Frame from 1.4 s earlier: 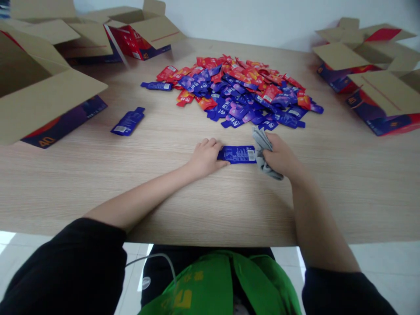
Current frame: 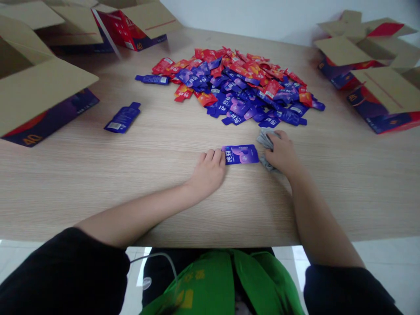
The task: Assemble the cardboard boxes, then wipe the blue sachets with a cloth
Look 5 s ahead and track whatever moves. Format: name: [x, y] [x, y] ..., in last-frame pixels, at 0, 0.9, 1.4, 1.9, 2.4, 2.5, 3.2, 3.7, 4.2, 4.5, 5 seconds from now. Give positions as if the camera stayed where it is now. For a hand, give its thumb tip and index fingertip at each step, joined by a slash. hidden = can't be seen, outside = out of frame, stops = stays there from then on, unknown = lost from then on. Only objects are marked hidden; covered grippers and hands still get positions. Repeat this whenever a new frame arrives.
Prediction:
grey cloth: [266, 148] [249, 153] [233, 147] [230, 147] [253, 151] [256, 148] [240, 146] [238, 143] [231, 144] [249, 149] [252, 149]
blue sachet: [240, 155] [236, 155] [231, 156] [227, 156] [237, 153] [240, 154] [233, 156] [233, 155] [230, 157] [236, 155] [239, 154]
right hand: [267, 149]/[266, 134] [250, 158]/[246, 141] [238, 153]/[232, 135] [234, 157]/[229, 140] [258, 157]/[251, 140] [259, 150]/[251, 133] [245, 155]/[238, 141] [243, 148]/[236, 127] [236, 154]/[228, 140] [253, 156]/[246, 140] [257, 150]/[245, 135]

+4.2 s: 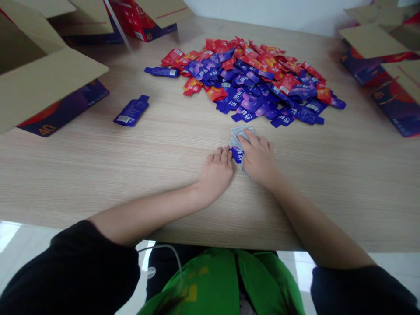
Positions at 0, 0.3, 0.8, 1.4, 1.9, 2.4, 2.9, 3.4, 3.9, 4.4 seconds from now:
grey cloth: [240, 142] [259, 148] [263, 149] [256, 147] [273, 153] [248, 153] [280, 163] [240, 146] [269, 154] [249, 150]
blue sachet: [239, 155] [245, 153] [248, 153] [245, 153] [251, 154] [246, 154] [251, 154] [240, 157] [250, 154] [243, 155]
right hand: [246, 153]/[237, 138] [263, 155]/[256, 138] [268, 150]/[256, 133] [260, 159]/[252, 143] [277, 157]/[266, 142] [257, 165]/[242, 156] [284, 160]/[266, 153] [246, 159]/[235, 145] [271, 164]/[266, 148] [257, 158]/[244, 143]

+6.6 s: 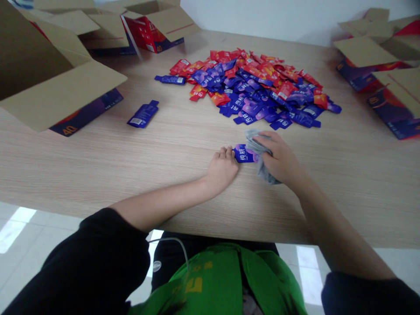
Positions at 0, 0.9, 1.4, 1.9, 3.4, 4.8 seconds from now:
grey cloth: [261, 154] [271, 157] [257, 156] [259, 154] [278, 158] [250, 155]
blue sachet: [246, 154] [252, 154] [245, 154] [231, 149] [140, 113] [140, 113]
blue sachet: hidden hidden hidden hidden [259, 121] [235, 160]
left hand: [231, 161]/[232, 152] [231, 161]/[232, 152] [232, 161]/[232, 152] [242, 169]/[244, 153] [249, 125]/[253, 115] [226, 179]/[225, 161]
right hand: [264, 153]/[249, 142] [277, 158]/[267, 144] [263, 166]/[251, 154] [263, 160]/[252, 150] [280, 155]/[266, 144] [252, 154]/[238, 140]

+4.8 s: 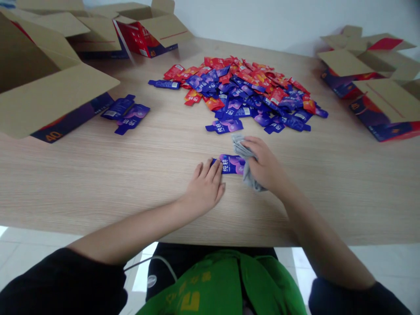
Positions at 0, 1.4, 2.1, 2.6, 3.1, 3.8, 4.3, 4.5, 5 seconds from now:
grey cloth: [247, 159] [223, 154] [252, 162] [221, 154] [255, 159] [229, 156] [262, 158] [253, 152] [239, 150]
blue sachet: [232, 164] [240, 166] [237, 167] [241, 164] [239, 165] [239, 164] [241, 163] [239, 162] [234, 164]
right hand: [249, 159]/[234, 144] [224, 165]/[219, 151] [259, 170]/[252, 151] [225, 163]/[216, 151] [257, 167]/[251, 152] [233, 166]/[224, 152] [267, 162]/[260, 149] [256, 157]/[248, 140] [243, 161]/[236, 148]

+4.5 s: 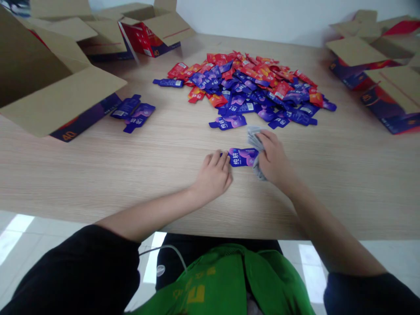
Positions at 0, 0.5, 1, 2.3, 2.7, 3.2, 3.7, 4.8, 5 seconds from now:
grey cloth: [257, 147] [242, 145] [263, 150] [227, 147] [258, 146] [228, 147] [263, 148] [262, 148] [249, 142]
right hand: [260, 152]/[251, 135] [247, 156]/[240, 143] [269, 152]/[258, 137] [233, 157]/[222, 147] [260, 157]/[252, 143] [237, 154]/[226, 142] [266, 156]/[258, 142] [267, 155]/[262, 139] [252, 151]/[245, 131]

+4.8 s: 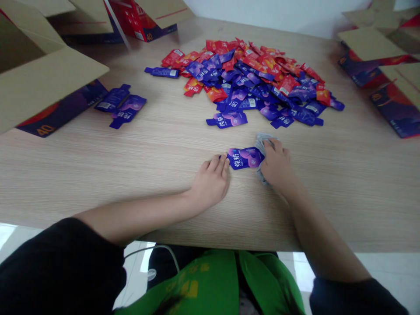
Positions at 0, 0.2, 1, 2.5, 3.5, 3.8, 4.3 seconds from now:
grey cloth: [264, 150] [250, 144] [265, 151] [230, 148] [227, 147] [241, 148] [265, 156]
blue sachet: [245, 158] [238, 159] [245, 157] [249, 160] [248, 162] [237, 163] [245, 162]
right hand: [269, 157]/[264, 139] [253, 153]/[246, 131] [272, 157]/[266, 139] [234, 159]/[226, 146] [235, 156]/[226, 141] [246, 160]/[239, 144] [268, 160]/[258, 143]

